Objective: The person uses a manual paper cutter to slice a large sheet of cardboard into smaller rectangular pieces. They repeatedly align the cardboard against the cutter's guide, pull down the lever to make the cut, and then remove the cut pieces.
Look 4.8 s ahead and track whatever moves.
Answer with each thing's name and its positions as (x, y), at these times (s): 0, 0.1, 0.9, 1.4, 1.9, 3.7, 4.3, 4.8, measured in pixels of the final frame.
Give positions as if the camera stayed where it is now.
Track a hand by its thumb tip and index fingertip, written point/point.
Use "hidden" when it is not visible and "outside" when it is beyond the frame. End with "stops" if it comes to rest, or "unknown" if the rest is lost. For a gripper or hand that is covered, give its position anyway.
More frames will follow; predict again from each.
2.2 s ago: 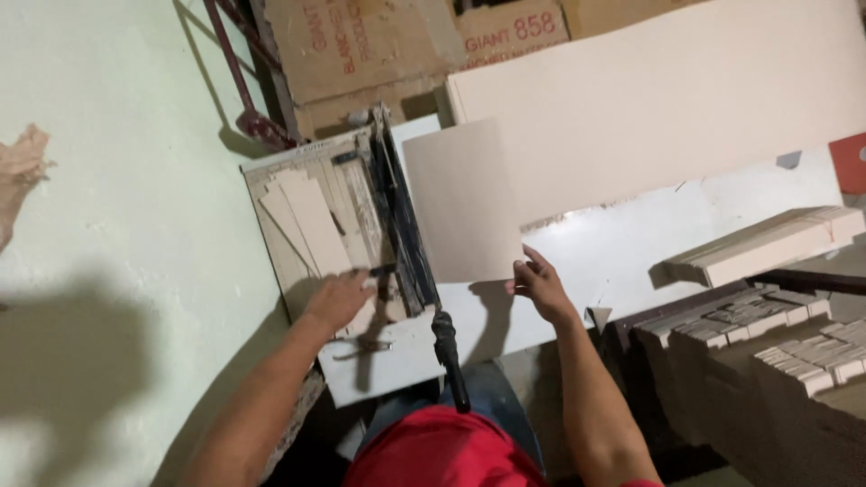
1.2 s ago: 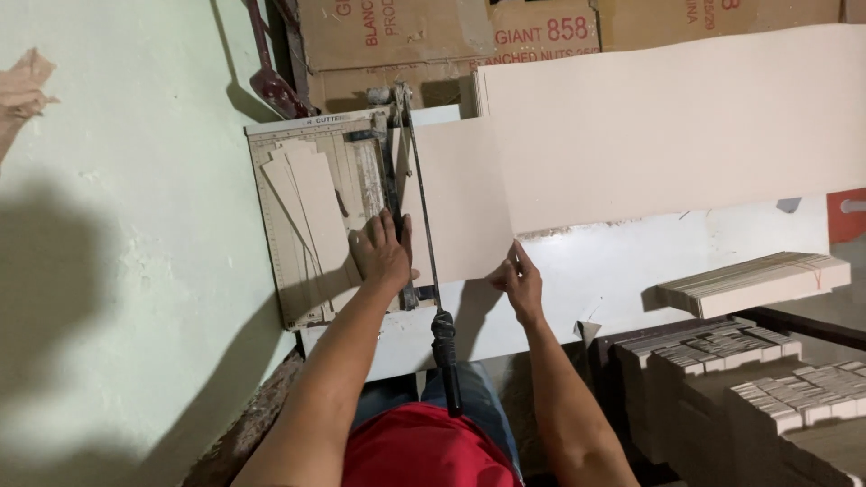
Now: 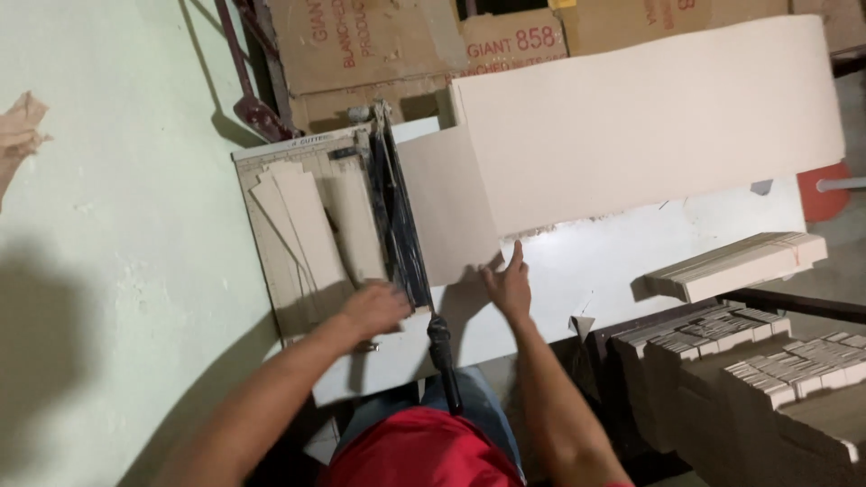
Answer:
short cardboard sheet: (451, 206) (450, 208) (426, 217) (436, 216) stops
narrow cardboard strip: (359, 230) (319, 231) (312, 233) (312, 233) hidden hidden hidden hidden
narrow cardboard strip: hidden hidden hidden (397, 217) (354, 232) (316, 237) hidden hidden
narrow cardboard strip: hidden hidden hidden hidden hidden (402, 225) (317, 234) (316, 231)
left hand: (397, 312)/(391, 313) (367, 300)/(366, 302) (406, 276)/(391, 226) (408, 278)/(395, 223) (396, 317)/(396, 315) (401, 262)/(411, 255) (355, 297)/(357, 283) (376, 300)/(376, 284)
right hand: (485, 268)/(516, 242) (497, 265)/(513, 242) (454, 295)/(476, 259) (433, 355)/(443, 310) (463, 270)/(487, 248) (450, 293)/(453, 288) (439, 292)/(472, 247) (445, 273)/(475, 246)

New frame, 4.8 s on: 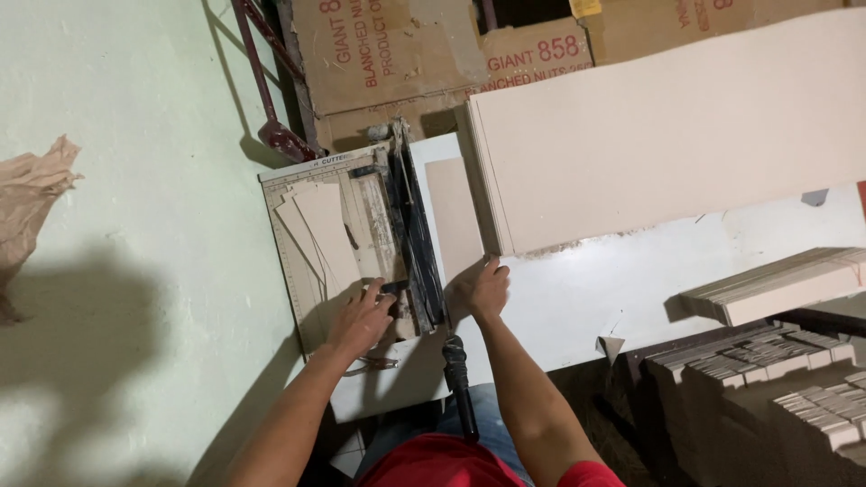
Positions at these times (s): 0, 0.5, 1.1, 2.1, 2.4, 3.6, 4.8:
short cardboard sheet: (455, 230) (437, 253) (431, 231) (442, 224) (438, 221) (421, 241) (417, 239)
narrow cardboard strip: hidden hidden hidden (399, 250) (340, 250) (336, 256) (336, 256)
left hand: (390, 316)/(391, 299) (400, 298)/(402, 275) (423, 297)/(412, 243) (428, 320)/(425, 326) (369, 326)/(372, 315) (425, 296)/(412, 251) (447, 300)/(440, 291)
right hand: (463, 287)/(493, 259) (460, 290)/(463, 273) (458, 287)/(461, 257) (458, 278)/(471, 277) (455, 276)/(468, 268) (443, 287)/(441, 272) (436, 378)/(456, 335)

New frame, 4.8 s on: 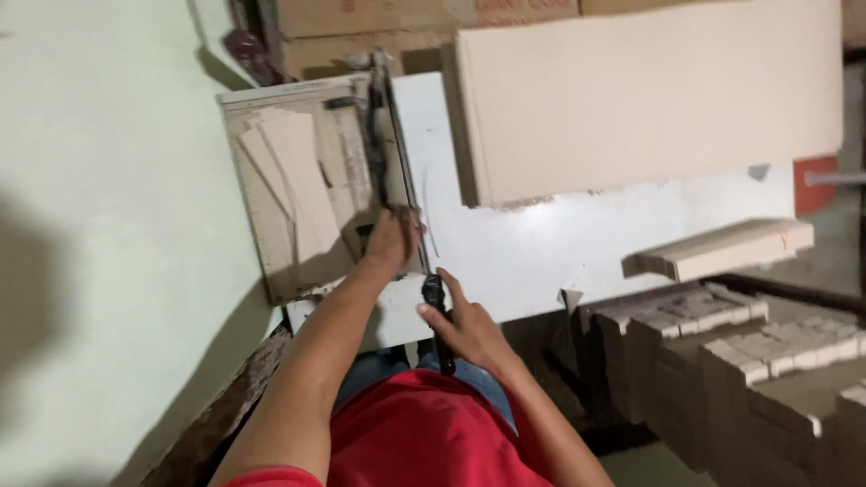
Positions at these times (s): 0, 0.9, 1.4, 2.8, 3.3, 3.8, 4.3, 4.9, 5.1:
short cardboard sheet: (396, 176) (289, 184) (289, 184) hidden hidden hidden hidden hidden hidden
left hand: (424, 239)/(417, 231) (261, 164)/(248, 154) (292, 255)/(271, 238) (477, 220)/(469, 189) (517, 195)/(487, 180) (535, 185)/(494, 179) (545, 187)/(513, 182) (539, 181)/(505, 183) (538, 182)/(514, 181)
right hand: (419, 306)/(437, 270) (424, 216)/(428, 210) (408, 214)/(407, 206) (522, 220)/(526, 214) (557, 179)/(550, 190) (556, 178)/(547, 186) (567, 175)/(557, 185) (569, 172)/(561, 186) (562, 180)/(564, 189)

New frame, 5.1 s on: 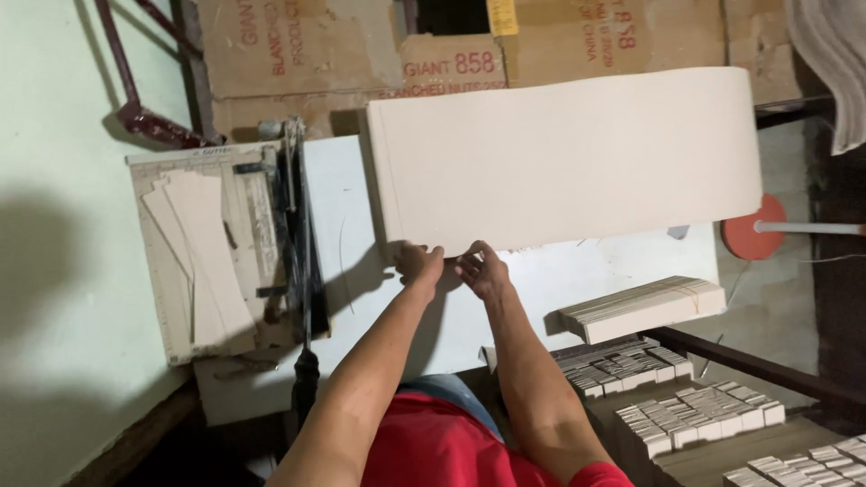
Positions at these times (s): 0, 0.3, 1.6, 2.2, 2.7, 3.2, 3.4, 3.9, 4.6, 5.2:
paper cutter lever with black handle: (307, 345) (307, 345) (307, 345) (307, 345) (307, 345) (307, 345) (307, 345) (319, 324) (328, 341) (328, 341)
long cardboard sheet: (568, 162) (568, 163) (586, 169) (534, 218) (517, 244) (480, 220) (471, 216) (477, 223) (496, 221) (478, 221)
narrow cardboard strip: hidden hidden hidden hidden hidden hidden hidden (297, 236) (233, 254) (204, 247)
left hand: (437, 252)/(418, 249) (430, 252)/(418, 250) (414, 222)/(412, 228) (213, 283)/(217, 270) (247, 373)/(250, 357) (297, 288)/(288, 239) (296, 289)/(289, 235) (302, 288)/(295, 234) (255, 319)/(262, 313) (304, 298)/(290, 241)
right hand: (469, 247)/(475, 253) (477, 247)/(474, 252) (486, 237)/(490, 246) (424, 297)/(433, 303) (417, 313)/(423, 316) (402, 295)/(403, 300) (393, 295)/(394, 313) (312, 374)/(327, 338) (407, 292)/(424, 306) (383, 296)/(389, 306)

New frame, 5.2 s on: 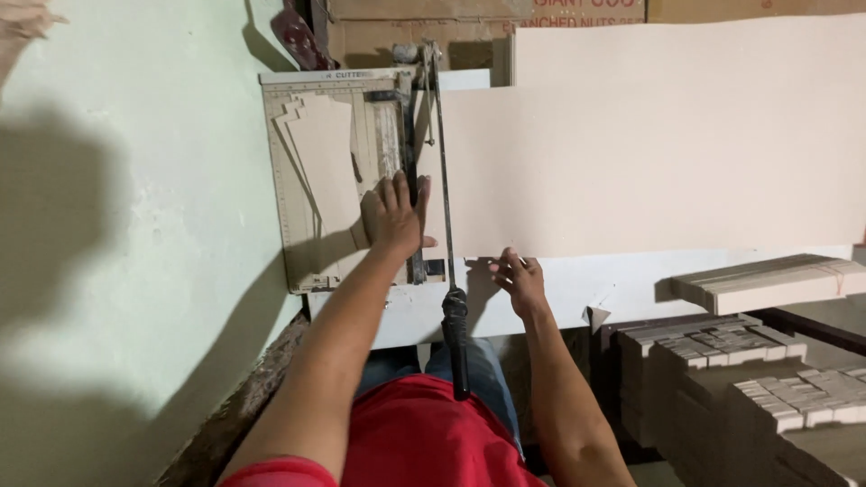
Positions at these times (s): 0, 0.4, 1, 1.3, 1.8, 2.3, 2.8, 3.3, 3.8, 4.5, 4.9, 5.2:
paper cutter lever with black handle: (452, 287) (449, 281) (446, 263) (453, 283) (447, 286) (447, 286) (446, 274) (450, 287) (450, 287) (450, 287) (447, 271) (445, 263)
long cardboard sheet: (647, 170) (644, 165) (661, 171) (661, 171) (672, 199) (652, 181) (652, 178) (652, 178) (658, 197) (636, 183) stops
narrow cardboard strip: hidden hidden (430, 165) (432, 182) (338, 186) (334, 179) (334, 179) (334, 179) hidden hidden hidden hidden
narrow cardboard strip: hidden hidden hidden hidden hidden hidden (426, 167) (432, 177) (340, 188) (340, 178) stops
left hand: (433, 240)/(425, 178) (424, 243)/(423, 181) (425, 241)/(423, 181) (427, 245)/(436, 224) (365, 244)/(369, 231) (426, 239)/(419, 180) (426, 239)/(423, 182) (439, 250)/(435, 240) (368, 248)/(367, 235) (426, 239)/(408, 186) (423, 235)/(420, 178) (422, 239)/(420, 176)
right hand: (508, 245)/(507, 256) (426, 338)/(461, 280) (445, 323)/(458, 282) (466, 313)/(476, 285) (536, 264)/(542, 271) (500, 254)/(496, 260) (442, 328)/(459, 285) (475, 297)/(473, 281) (544, 263)/(547, 275) (468, 273)/(474, 267) (440, 314)/(457, 283) (440, 313)/(456, 281)

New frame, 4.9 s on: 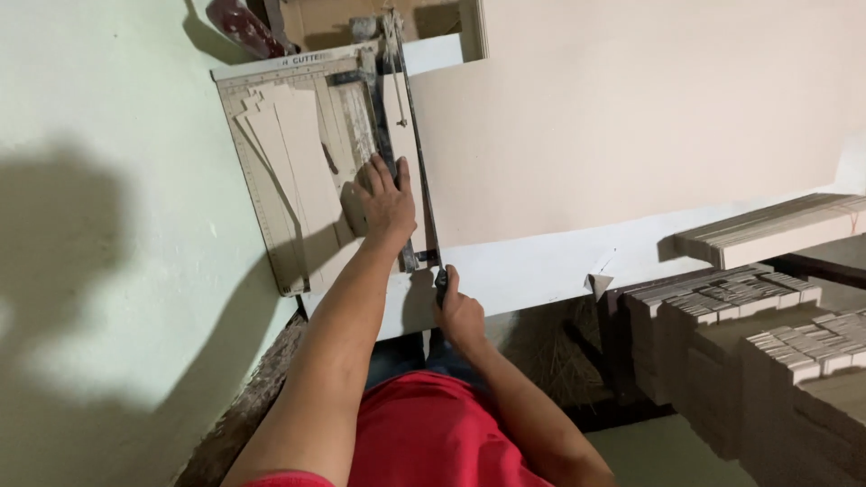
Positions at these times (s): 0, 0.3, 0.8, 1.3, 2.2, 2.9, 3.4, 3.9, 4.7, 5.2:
long cardboard sheet: (629, 142) (629, 142) (629, 142) (638, 152) (607, 136) (607, 139) (630, 149) (604, 138) (607, 132) (607, 132)
narrow cardboard strip: (406, 156) (406, 154) (402, 150) (326, 188) (307, 175) (307, 175) hidden hidden hidden hidden
narrow cardboard strip: hidden hidden hidden hidden hidden (407, 158) (315, 181) (310, 173) stops
left hand: (409, 220)/(398, 161) (408, 225)/(398, 159) (409, 221)/(405, 165) (375, 257)/(369, 261) (407, 226)/(400, 165) (427, 214)/(427, 183) (337, 237)/(339, 240) (431, 231)/(399, 162) (411, 222)/(404, 159) (435, 231)/(431, 209)
right hand: (436, 300)/(449, 266) (436, 298)/(449, 264) (431, 316)/(449, 270) (522, 222)/(536, 236) (451, 273)/(461, 253) (453, 296)/(461, 265) (525, 232)/(528, 246) (481, 225)/(475, 242) (439, 308)/(453, 268) (444, 297)/(455, 254)

